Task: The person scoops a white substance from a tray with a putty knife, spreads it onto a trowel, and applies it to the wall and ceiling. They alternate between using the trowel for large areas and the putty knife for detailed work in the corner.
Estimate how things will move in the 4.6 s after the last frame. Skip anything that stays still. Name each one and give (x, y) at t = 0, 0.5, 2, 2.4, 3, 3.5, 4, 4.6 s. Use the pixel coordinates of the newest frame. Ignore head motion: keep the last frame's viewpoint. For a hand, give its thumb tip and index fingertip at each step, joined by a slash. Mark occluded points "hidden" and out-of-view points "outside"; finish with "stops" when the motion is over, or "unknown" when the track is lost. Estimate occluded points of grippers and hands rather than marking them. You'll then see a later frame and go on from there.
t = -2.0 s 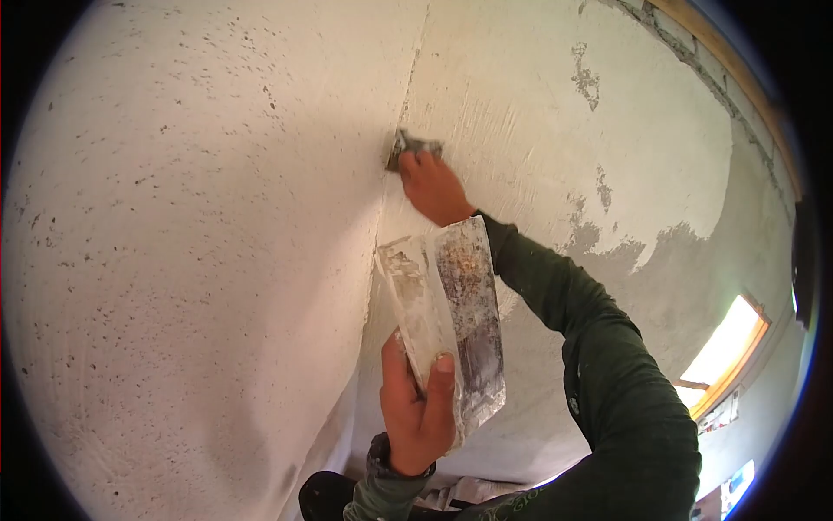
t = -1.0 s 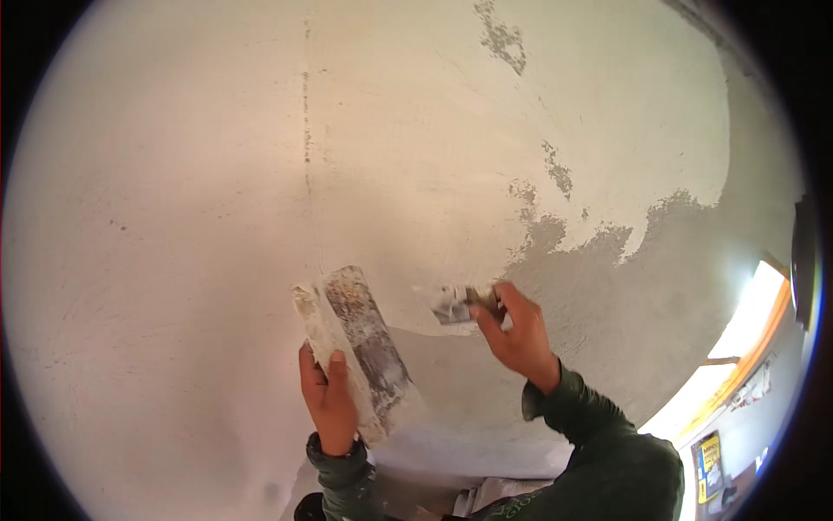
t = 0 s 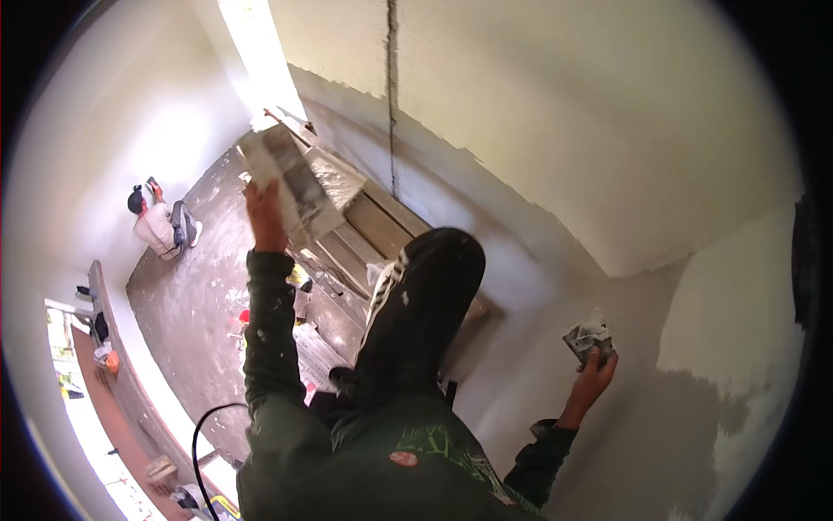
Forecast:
rectangular steel plastering trowel: (292, 182) (266, 259) (323, 210) (370, 187) (572, 163) (637, 366) (713, 398) hidden
small putty knife: (588, 340) (352, 193) (331, 166) (419, 187) (513, 391) (500, 446) (481, 457) (495, 456)
left hand: (273, 182)/(272, 174) (253, 260)/(249, 258) (305, 203)/(315, 198) (351, 178)/(362, 174) (557, 147)/(574, 157) (643, 351)/(648, 347) (730, 385)/(729, 379) unknown
right hand: (598, 345)/(598, 346) (357, 186)/(362, 185) (343, 170)/(341, 165) (435, 196)/(431, 188) (512, 403)/(519, 400) (498, 460)/(506, 457) (480, 469)/(492, 466) (494, 468)/(503, 465)

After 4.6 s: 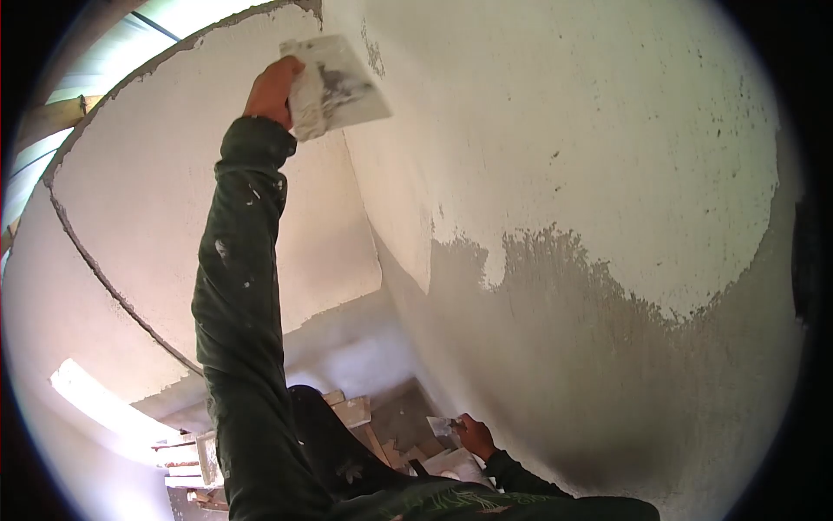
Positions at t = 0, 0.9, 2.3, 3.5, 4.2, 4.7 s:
rectangular steel plastering trowel: (333, 86) (327, 66) (426, 262) (354, 359) (437, 329) (447, 258)
small putty knife: (444, 426) (458, 426) (441, 432) (384, 318) (455, 446) (458, 449)
left hand: (309, 61)/(313, 62) (331, 65)/(325, 52) (402, 247)/(407, 248) (322, 351)/(334, 329) (425, 311)/(424, 307) (432, 229)/(434, 232)
right hand: (455, 429)/(459, 421) (467, 429)/(472, 423) (453, 436)/(459, 427) (401, 314)/(392, 314) (464, 444)/(463, 445) (466, 448)/(466, 449)

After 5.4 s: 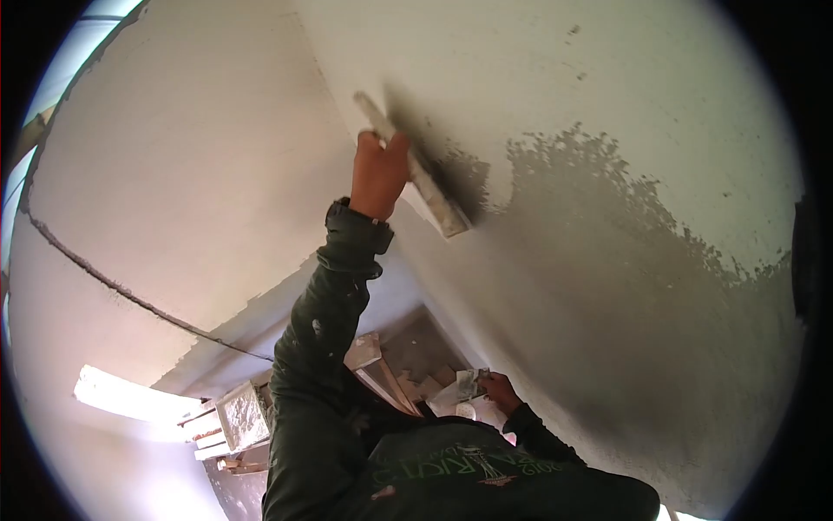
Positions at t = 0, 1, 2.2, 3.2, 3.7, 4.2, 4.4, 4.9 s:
rectangular steel plastering trowel: (416, 169) (231, 392) (276, 468) (277, 462) (274, 463) (271, 460) stops
small putty knife: (471, 383) (435, 342) (440, 335) (257, 377) (249, 421) (255, 431) stops
translucent plastic scrap: hidden (286, 401) (276, 435) hidden hidden hidden hidden hidden
left hand: (405, 138)/(397, 146) (232, 394)/(215, 384) (286, 460)/(287, 467) (270, 472)/(267, 469) (266, 474)/(262, 484) (264, 469)/(261, 479) (263, 469)/(261, 479) (257, 467)/(255, 474)
right hand: (478, 380)/(475, 382) (440, 335)/(439, 335) (441, 332)/(445, 335) (253, 371)/(258, 369) (249, 420)/(251, 418) (251, 429)/(255, 427) stops

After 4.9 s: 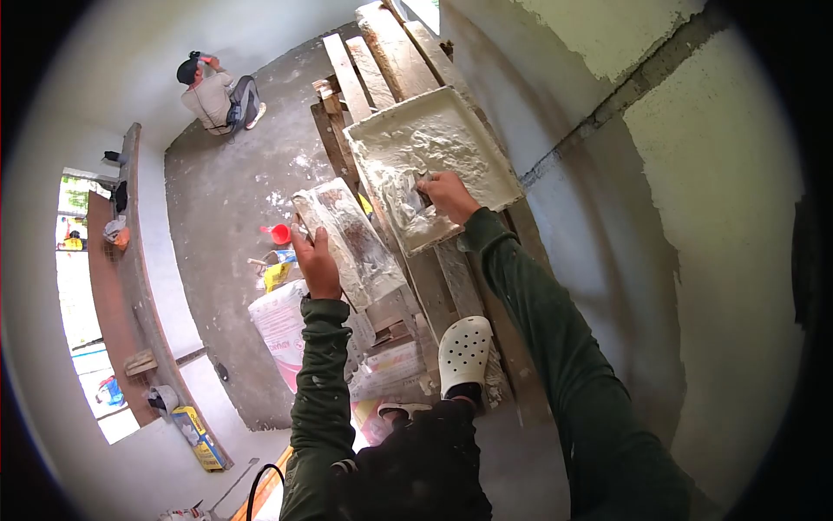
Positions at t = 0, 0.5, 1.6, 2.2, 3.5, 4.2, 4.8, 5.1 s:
rectangular steel plastering trowel: (351, 245) (389, 220) (562, 228) outside hidden hidden hidden hidden
small putty knife: (415, 193) (421, 140) (587, 371) outside outside outside outside outside
left hand: (318, 229)/(303, 214) (351, 193)/(370, 194) (533, 210)/(540, 191) unknown
right hand: (417, 184)/(420, 194) (440, 155)/(442, 146) (587, 390)/(592, 385) outside outside stops

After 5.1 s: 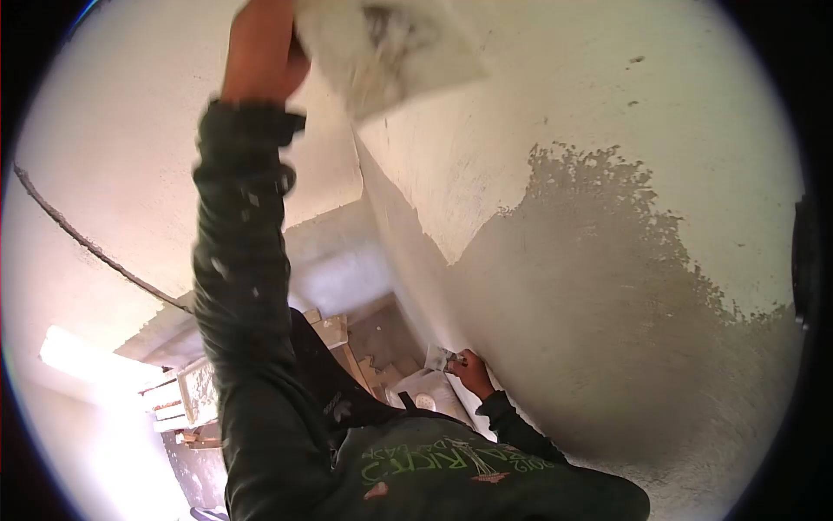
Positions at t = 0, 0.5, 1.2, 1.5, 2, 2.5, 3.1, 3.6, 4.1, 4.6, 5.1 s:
rectangular steel plastering trowel: (391, 46) (384, 169) (427, 45) (366, 219) (377, 232) (398, 198) (350, 138) (327, 183) (311, 203) (332, 228) (397, 219)
small putty knife: (441, 359) (438, 362) (438, 358) (439, 358) (423, 352) (396, 340) (416, 294) (343, 216) (327, 139) (402, 232) (423, 343)
left hand: outside (369, 148)/(366, 150) (383, 5)/outside (346, 201)/(350, 192) (370, 225)/(374, 220) (391, 182)/(393, 184) (330, 113)/(344, 109) (314, 166)/(331, 162) (293, 193)/(308, 181) (322, 207)/(335, 203) (390, 208)/(387, 207)
right hand: (450, 363)/(457, 360) (446, 367)/(453, 363) (449, 363)/(454, 359) (449, 364)/(454, 360) (429, 359)/(435, 358) (401, 348)/(407, 351) (413, 303)/(420, 302) (349, 247)/(336, 228) (338, 156)/(333, 141) (413, 234)/(412, 234) (431, 346)/(429, 347)

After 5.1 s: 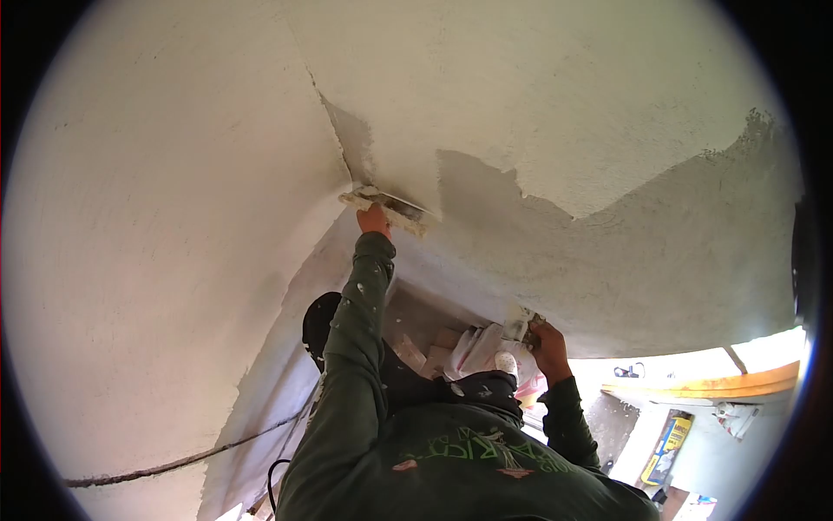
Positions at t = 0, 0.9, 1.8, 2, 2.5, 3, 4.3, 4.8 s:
rectangular steel plastering trowel: (391, 210) (340, 28) (349, 261) (357, 256) (383, 218) (395, 98) (362, 230) (350, 266)
small putty knife: (523, 326) (496, 301) (388, 141) (383, 196) (490, 299) (496, 308) (421, 268) (354, 201)
left hand: (376, 203)/(370, 203) (312, 25)/(313, 25) (317, 259)/(324, 230) (319, 246)/(334, 226) (374, 215)/(373, 212) (385, 74)/(383, 88) (337, 220)/(345, 210) (326, 267)/(327, 244)
right hand: (534, 324)/(532, 325) (509, 298)/(507, 299) (415, 170)/(395, 142) (407, 179)/(397, 179) (501, 294)/(497, 295) (507, 310)/(504, 311) (445, 298)/(420, 282) (379, 241)/(349, 224)

